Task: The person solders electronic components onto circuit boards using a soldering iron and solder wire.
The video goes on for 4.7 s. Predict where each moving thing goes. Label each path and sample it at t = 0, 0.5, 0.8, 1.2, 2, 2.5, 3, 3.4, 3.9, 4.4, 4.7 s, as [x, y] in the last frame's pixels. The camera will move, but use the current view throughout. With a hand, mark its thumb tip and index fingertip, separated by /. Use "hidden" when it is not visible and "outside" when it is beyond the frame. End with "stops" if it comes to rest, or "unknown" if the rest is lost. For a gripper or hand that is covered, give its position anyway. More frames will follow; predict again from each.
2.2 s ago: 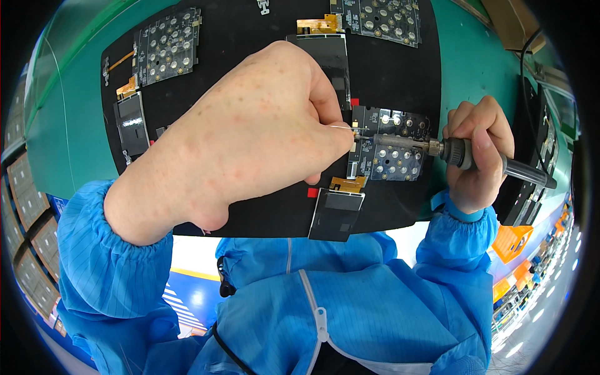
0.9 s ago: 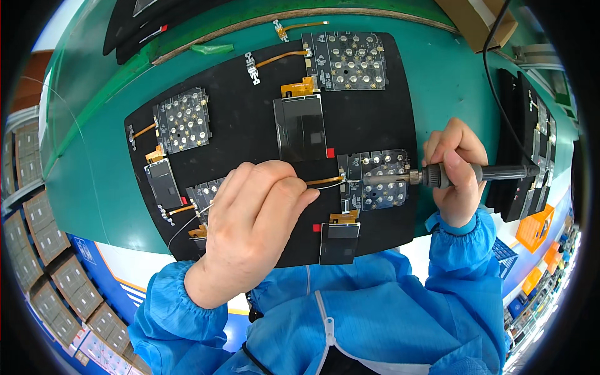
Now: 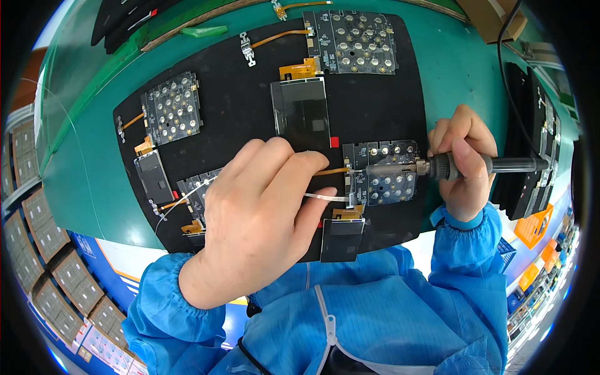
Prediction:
soldering iron: [444, 166] [442, 166] [444, 164] [446, 162] [441, 160] [440, 161] [440, 164] [458, 164] [444, 165] stops
solder wire: [314, 196] [330, 201] [334, 187] [339, 183] [337, 173] [333, 172] [335, 167] [330, 186] [328, 192] [331, 180] [332, 180]
left hand: [316, 191]/[312, 174] [326, 167]/[320, 167] [325, 161]/[317, 165] [332, 165]/[323, 171] [325, 167]/[317, 169] [320, 160]/[314, 155] [316, 161]/[312, 154] [320, 172]/[316, 157] [304, 199]/[307, 198] [310, 188]/[312, 186] [310, 188]/[313, 187]
right hand: [456, 149]/[449, 153] [456, 149]/[448, 151] [459, 147]/[447, 148] [462, 146]/[449, 144] [459, 144]/[446, 143] [459, 142]/[445, 140] [460, 144]/[447, 142] [477, 145]/[460, 142] [460, 148]/[448, 148] stops

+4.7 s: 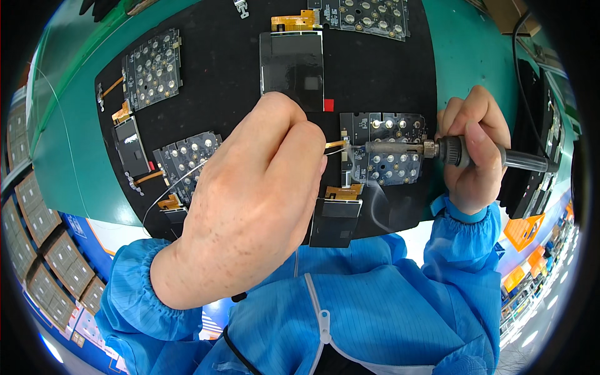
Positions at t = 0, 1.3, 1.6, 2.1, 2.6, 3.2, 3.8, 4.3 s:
soldering iron: [452, 151] hidden [529, 151] [475, 182] [455, 199] [444, 197] stops
solder wire: [329, 153] [285, 237] [210, 216] [288, 231] [305, 195] [317, 187] [331, 182] [340, 186]
left hand: [303, 162]/[306, 159] [284, 225]/[292, 212] [301, 217]/[307, 186] [302, 221]/[294, 197] [287, 197]/[287, 194] [297, 191]/[297, 186] [312, 185]/[316, 185] [320, 192]/[322, 185]
right hand: [472, 135]/[458, 133] [556, 84]/[556, 91] [553, 168]/[529, 129] [505, 174]/[474, 166] [472, 188]/[461, 182] [460, 186]/[453, 181] stops

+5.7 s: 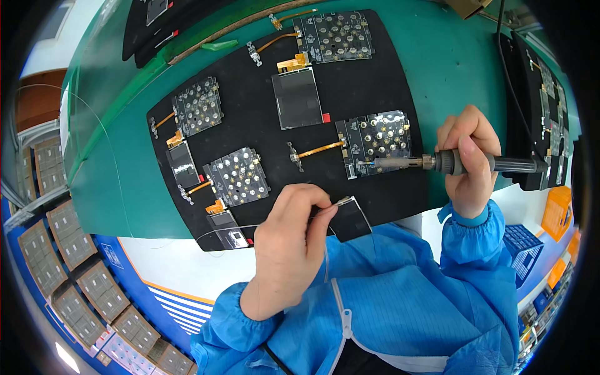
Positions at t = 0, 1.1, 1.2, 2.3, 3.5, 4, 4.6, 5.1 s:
soldering iron: [450, 162] [440, 168] [441, 168] [449, 173] [500, 86] [435, 168] stops
solder wire: [336, 204] [319, 196] [319, 196] [337, 187] [296, 177] [325, 181] [337, 177] [329, 201]
small LCD screen with orange ribbon: [350, 219] [349, 215] [350, 215] [351, 216] [339, 206] [339, 206] [339, 206] [349, 207]
left hand: [328, 206]/[323, 203] [335, 183]/[330, 191] [335, 183]/[330, 191] [337, 183]/[336, 189] [276, 185]/[280, 178] [311, 194]/[310, 187] [321, 186]/[323, 183] [332, 181]/[327, 177]
right hand: [462, 145]/[450, 147] [452, 151]/[448, 154] [451, 151]/[447, 154] [464, 153]/[454, 157] [503, 77]/[498, 81] [440, 153]/[442, 155] stops

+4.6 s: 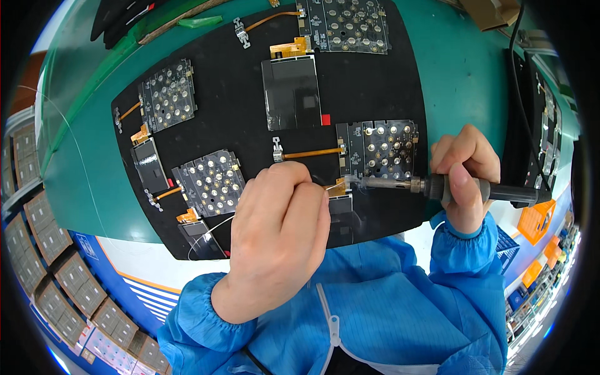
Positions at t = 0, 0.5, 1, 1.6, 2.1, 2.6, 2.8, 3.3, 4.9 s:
solder wire: [330, 187] [319, 213] [323, 209] [317, 226] [319, 209] [321, 207] [322, 207] [322, 209] [276, 193]
left hand: [311, 195]/[315, 194] [323, 190]/[318, 186] [324, 183]/[318, 184] [323, 190]/[318, 193] [325, 188]/[318, 196] [325, 189]/[318, 196] [326, 188]/[319, 195] [326, 189]/[319, 196] [256, 199]/[262, 193]
right hand: [449, 174]/[448, 172] [451, 176]/[450, 174] [451, 178]/[451, 174] [450, 181]/[450, 176] [448, 176]/[450, 173] [454, 178]/[452, 176] [455, 178]/[451, 175] [456, 181]/[452, 175] [546, 82]/[538, 79]

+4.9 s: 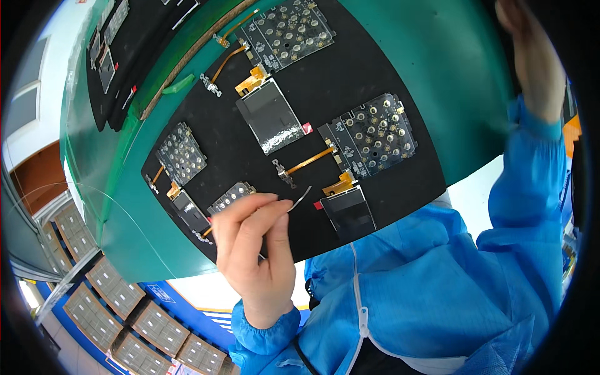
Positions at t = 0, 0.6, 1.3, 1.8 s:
solder wire: [294, 203] [334, 205] [331, 207] [338, 207]
small LCD screen with orange ribbon: [349, 214] [349, 214] [356, 212] [362, 211]
left hand: [280, 213]/[281, 207] [323, 213]/[319, 208] [334, 193]/[328, 181] [337, 187]/[334, 186]

